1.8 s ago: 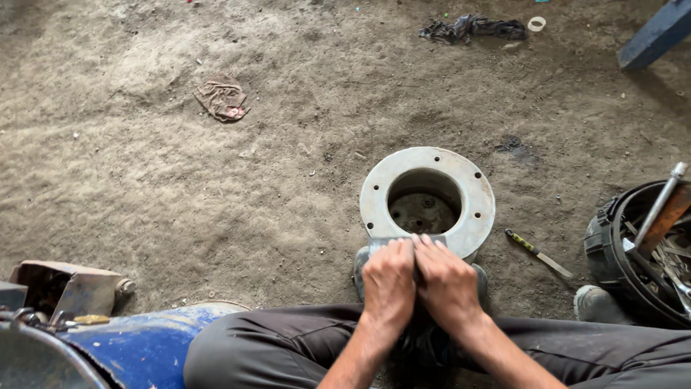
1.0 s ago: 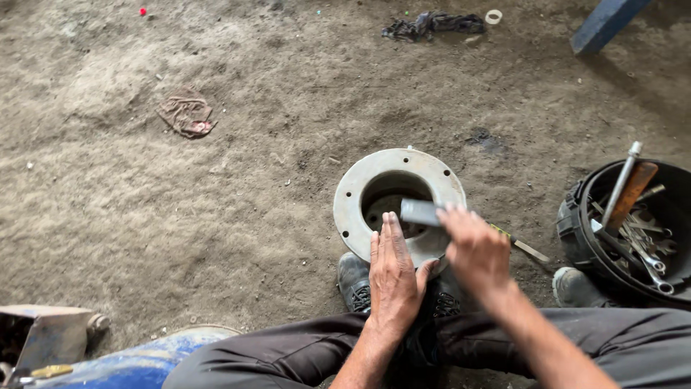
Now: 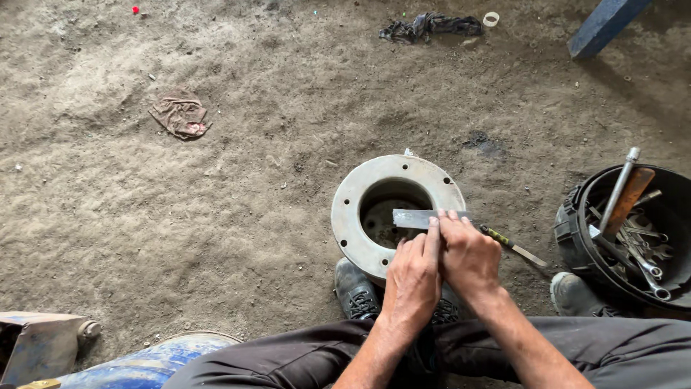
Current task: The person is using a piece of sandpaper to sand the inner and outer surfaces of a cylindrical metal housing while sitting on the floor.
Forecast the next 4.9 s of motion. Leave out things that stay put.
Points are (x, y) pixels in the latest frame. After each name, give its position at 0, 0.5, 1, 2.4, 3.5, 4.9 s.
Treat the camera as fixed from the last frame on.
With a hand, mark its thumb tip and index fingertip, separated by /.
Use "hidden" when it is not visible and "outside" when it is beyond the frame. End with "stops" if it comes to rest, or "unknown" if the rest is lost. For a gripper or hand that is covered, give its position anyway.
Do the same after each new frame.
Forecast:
flat grey sanding strip: (430, 219) (436, 230) (428, 242) (427, 223) (418, 228) (362, 231)
left hand: (430, 262)/(429, 217) (435, 260)/(422, 218) (416, 259)/(412, 252) (421, 247)/(418, 236) (410, 255)/(410, 246) (359, 239)/(360, 239)
right hand: (440, 221)/(440, 211) (447, 240)/(439, 224) (440, 256)/(430, 239) (443, 233)/(425, 219) (430, 237)/(417, 226) (375, 250)/(367, 229)

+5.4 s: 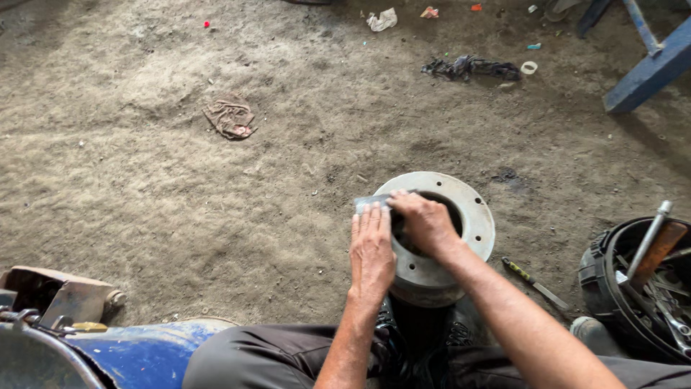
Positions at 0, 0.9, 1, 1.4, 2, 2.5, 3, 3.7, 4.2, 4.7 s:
flat grey sanding strip: (385, 201) (374, 208) (376, 206) (456, 178) (378, 192) (453, 165) (468, 181) (471, 197) (470, 222) (484, 219)
left hand: (377, 237)/(381, 203) (365, 228)/(358, 201) (364, 231)/(360, 203) (381, 232)/(375, 217) (385, 230)/(382, 226) (381, 229)/(379, 226) (384, 228)/(380, 223) (383, 225)/(379, 221) (383, 228)/(379, 221) (383, 232)/(378, 221)
right hand: (407, 214)/(391, 198) (380, 223)/(369, 205) (381, 220)/(377, 208) (465, 173)/(458, 184) (391, 200)/(375, 190) (460, 167)/(432, 155) (479, 195)/(467, 182) (491, 213)/(470, 192) (489, 231)/(469, 217) (489, 223)/(476, 209)

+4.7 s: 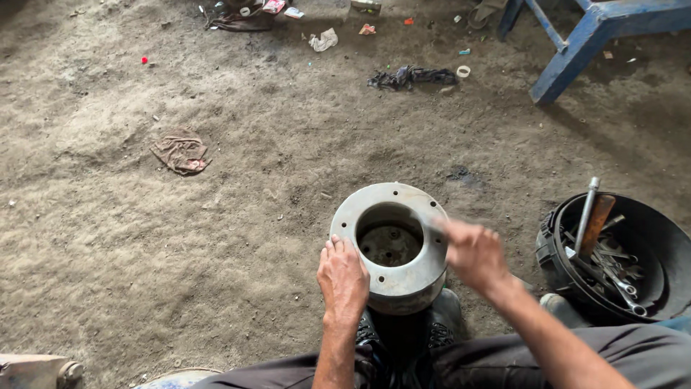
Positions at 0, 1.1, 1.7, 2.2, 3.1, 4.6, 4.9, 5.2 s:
flat grey sanding strip: (445, 224) (455, 219) (463, 226) (457, 206) (461, 203) (432, 255) (436, 250) (436, 225)
left hand: (351, 251)/(344, 241) (395, 257)/(381, 237) (393, 257)/(379, 238) (392, 259)/(378, 239) (391, 260)/(378, 240) (411, 282)/(420, 245) (433, 269)/(433, 260) (437, 241)/(435, 232)
right hand: (450, 227)/(436, 215) (457, 221)/(459, 205) (465, 229)/(466, 212) (458, 213)/(458, 198) (464, 211)/(466, 195) (440, 270)/(426, 252) (454, 266)/(444, 249) (458, 240)/(444, 220)

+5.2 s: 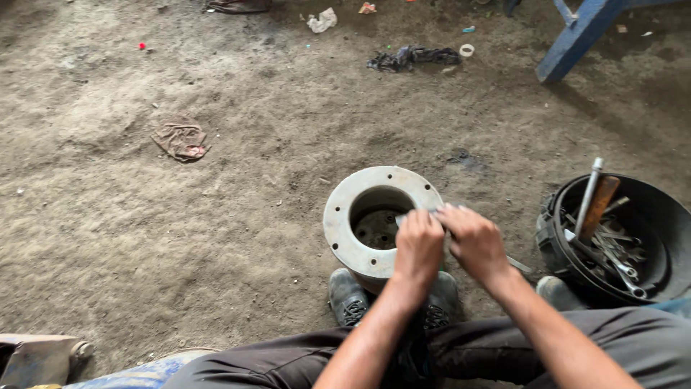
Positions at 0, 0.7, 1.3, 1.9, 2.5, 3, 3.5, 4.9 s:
flat grey sanding strip: (431, 216) (419, 241) (418, 245) (423, 226) (421, 218) (419, 248) (415, 257) (379, 265)
left hand: (432, 232)/(429, 223) (418, 260)/(420, 256) (418, 264)/(418, 257) (423, 242)/(424, 240) (420, 233)/(420, 232) (418, 268)/(419, 263) (415, 274)/(416, 272) (378, 278)/(379, 279)
right hand: (453, 231)/(438, 210) (444, 263)/(428, 240) (438, 260)/(425, 238) (446, 244)/(433, 226) (441, 231)/(431, 220) (443, 270)/(428, 249) (440, 278)/(425, 256) (400, 280)/(385, 260)

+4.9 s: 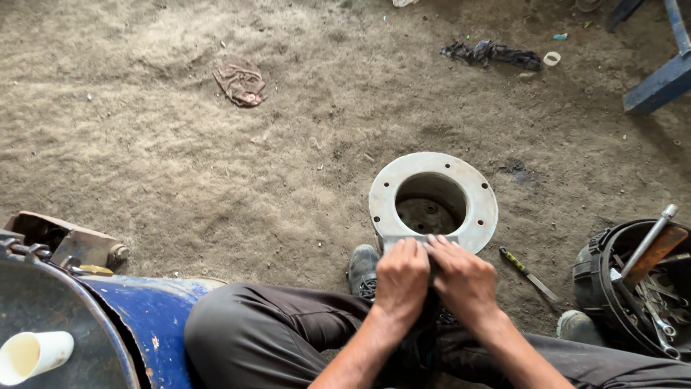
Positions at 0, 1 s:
flat grey sanding strip: (421, 242) (397, 231)
left hand: (418, 255)/(418, 256) (394, 240)/(393, 240)
right hand: (438, 262)/(428, 240) (411, 252)/(402, 226)

